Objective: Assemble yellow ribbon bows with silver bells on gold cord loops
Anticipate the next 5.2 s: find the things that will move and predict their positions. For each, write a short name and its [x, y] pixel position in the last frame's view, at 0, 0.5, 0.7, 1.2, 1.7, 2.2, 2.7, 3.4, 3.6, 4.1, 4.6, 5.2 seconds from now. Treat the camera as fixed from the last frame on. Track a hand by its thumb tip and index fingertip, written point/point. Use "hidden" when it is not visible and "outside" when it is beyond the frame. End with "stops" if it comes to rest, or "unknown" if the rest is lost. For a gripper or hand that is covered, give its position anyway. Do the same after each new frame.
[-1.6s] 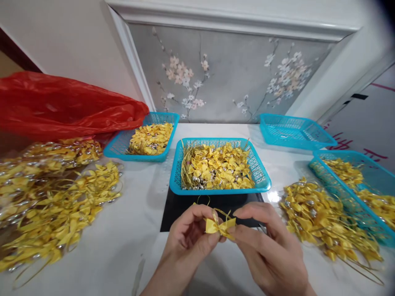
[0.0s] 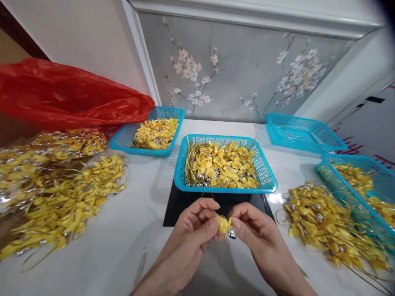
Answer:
yellow ribbon bow with silver bell and gold cord: [226, 226] [227, 222] [228, 222] [228, 225] [227, 231] [222, 223] [226, 220] [221, 219] [223, 222] [225, 225] [230, 217] [228, 220]
left hand: [223, 219]/[219, 209] [221, 216]/[219, 211] [223, 215]/[217, 211] [227, 221]/[220, 219] [229, 219]/[227, 236] [221, 210]/[216, 230] [204, 207]/[217, 214] [221, 222]/[216, 206] [224, 228]/[219, 211] [221, 217]/[220, 218] [230, 221]/[226, 214] [227, 228]/[233, 228]
right hand: [229, 219]/[230, 227] [235, 216]/[233, 222] [236, 217]/[232, 223] [231, 202]/[231, 221] [223, 213]/[228, 232] [228, 217]/[228, 236] [236, 215]/[237, 230] [248, 213]/[239, 216] [243, 214]/[235, 202] [236, 221]/[235, 230] [238, 224]/[238, 235] [251, 225]/[232, 223]

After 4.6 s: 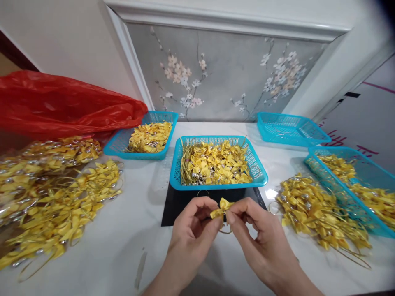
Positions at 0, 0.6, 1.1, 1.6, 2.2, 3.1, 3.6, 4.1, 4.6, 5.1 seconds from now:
yellow ribbon bow with silver bell and gold cord: [222, 210] [221, 213] [227, 224] [226, 228] [226, 228] [228, 225] [226, 223] [226, 218] stops
left hand: [222, 214]/[218, 208] [220, 221]/[226, 221] [227, 221]/[227, 226] [225, 225]/[228, 222] [225, 220]/[229, 224] [227, 221]/[226, 222] [221, 217]/[222, 221] [225, 221]/[225, 224] [221, 215]/[224, 217] [222, 215]/[224, 217]
right hand: [230, 216]/[230, 226] [242, 216]/[223, 216] [235, 208]/[224, 217] [229, 207]/[223, 216] [245, 197]/[236, 191] [230, 220]/[231, 229] [238, 218]/[231, 228] [237, 219]/[231, 229] [237, 216]/[226, 221] [236, 216]/[223, 218]

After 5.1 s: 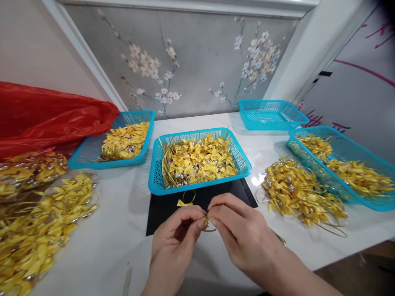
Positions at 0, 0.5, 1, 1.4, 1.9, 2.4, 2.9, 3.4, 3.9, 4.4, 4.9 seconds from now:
dark metal thread snips: [278, 238] [278, 238] [278, 238] [278, 238] [278, 238] [260, 227] [224, 221] [226, 217] stops
left hand: [205, 220]/[206, 221] [205, 219]/[205, 217] [201, 217]/[200, 217] [202, 218]/[199, 217] [197, 212]/[193, 211] [203, 216]/[201, 217] [203, 217]/[200, 216] [204, 217]/[202, 214] [205, 220]/[203, 216] stops
right hand: [218, 219]/[204, 224] [216, 213]/[212, 219] [214, 217]/[206, 221] [211, 216]/[203, 222] [268, 207]/[263, 204] [259, 224]/[252, 225] [232, 225]/[219, 221] [235, 222]/[221, 216] [233, 224]/[219, 216] [236, 225]/[220, 219] [237, 222]/[221, 217]

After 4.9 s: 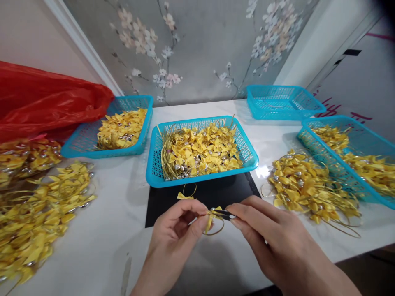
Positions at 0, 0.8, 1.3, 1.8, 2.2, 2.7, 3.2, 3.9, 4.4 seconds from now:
dark metal thread snips: [228, 215] [228, 217] [227, 216] [227, 218] [229, 217] [236, 221] [251, 219] [278, 230] [278, 230]
left hand: [206, 216]/[205, 213] [206, 213]/[206, 215] [206, 214]/[207, 215] [207, 214]/[208, 214] [207, 213]/[207, 213] [205, 213]/[204, 214] [200, 210]/[199, 212] [204, 217]/[207, 219] [203, 215]/[206, 216]
right hand: [240, 220]/[223, 214] [240, 219]/[220, 213] [239, 219]/[219, 213] [234, 216]/[218, 220] [232, 214]/[218, 221] [233, 219]/[217, 227] [266, 226]/[245, 215] [220, 214]/[214, 219] [219, 214]/[213, 220]

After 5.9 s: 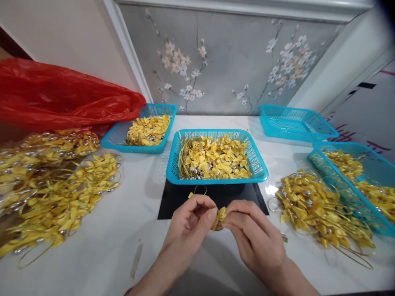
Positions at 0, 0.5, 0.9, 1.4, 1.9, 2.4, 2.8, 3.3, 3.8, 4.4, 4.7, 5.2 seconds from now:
dark metal thread snips: [283, 237] [283, 237] [283, 237] [283, 237] [283, 237] [283, 237] [283, 237] [269, 229] [259, 223] [250, 220] [253, 214] [253, 216]
left hand: [217, 208]/[217, 212] [214, 205]/[212, 219] [215, 206]/[213, 222] [215, 204]/[216, 208] [219, 212]/[217, 211] [220, 211]/[217, 212] [221, 211]/[217, 214] [222, 218]/[222, 216] [216, 215]/[218, 213] [217, 220]/[220, 215] [219, 220]/[222, 215] [220, 221]/[224, 215]
right hand: [231, 221]/[220, 225] [230, 224]/[219, 229] [231, 222]/[223, 227] [233, 219]/[227, 227] [236, 216]/[230, 226] [237, 215]/[236, 227] [236, 217]/[236, 227] [239, 210]/[237, 216] [261, 225]/[258, 224] [233, 210]/[227, 216] [236, 205]/[231, 212] [236, 207]/[233, 215]

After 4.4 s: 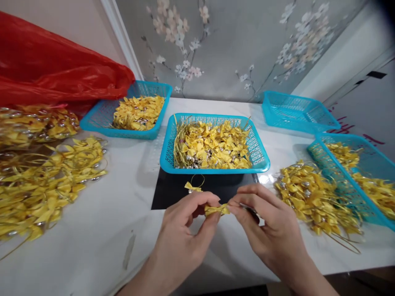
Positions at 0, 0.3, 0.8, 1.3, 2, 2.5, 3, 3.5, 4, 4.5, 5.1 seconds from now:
yellow ribbon bow with silver bell and gold cord: [217, 210] [220, 212] [221, 216] [222, 219] [219, 212] [222, 211] [223, 213] [223, 204] [220, 211] [217, 207] [222, 209]
dark metal thread snips: [253, 214] [255, 207] [257, 209] [256, 212] [247, 220] [255, 212] [249, 213] [239, 237] [249, 221] [244, 216] [242, 210]
left hand: [215, 213]/[219, 207] [217, 213]/[221, 208] [219, 214]/[223, 208] [221, 216]/[221, 225] [223, 214]/[220, 212] [224, 215]/[223, 207] [223, 212]/[219, 212] [218, 208]/[226, 218] [220, 210]/[219, 212] [219, 207]/[218, 206] [215, 208]/[219, 207]
right hand: [234, 203]/[228, 210] [237, 198]/[232, 205] [237, 199]/[234, 208] [236, 209]/[239, 222] [233, 212]/[228, 220] [235, 207]/[236, 215] [234, 203]/[230, 212] [230, 222]/[213, 233] [237, 208]/[224, 214] [235, 208]/[219, 212] [234, 203]/[221, 206]

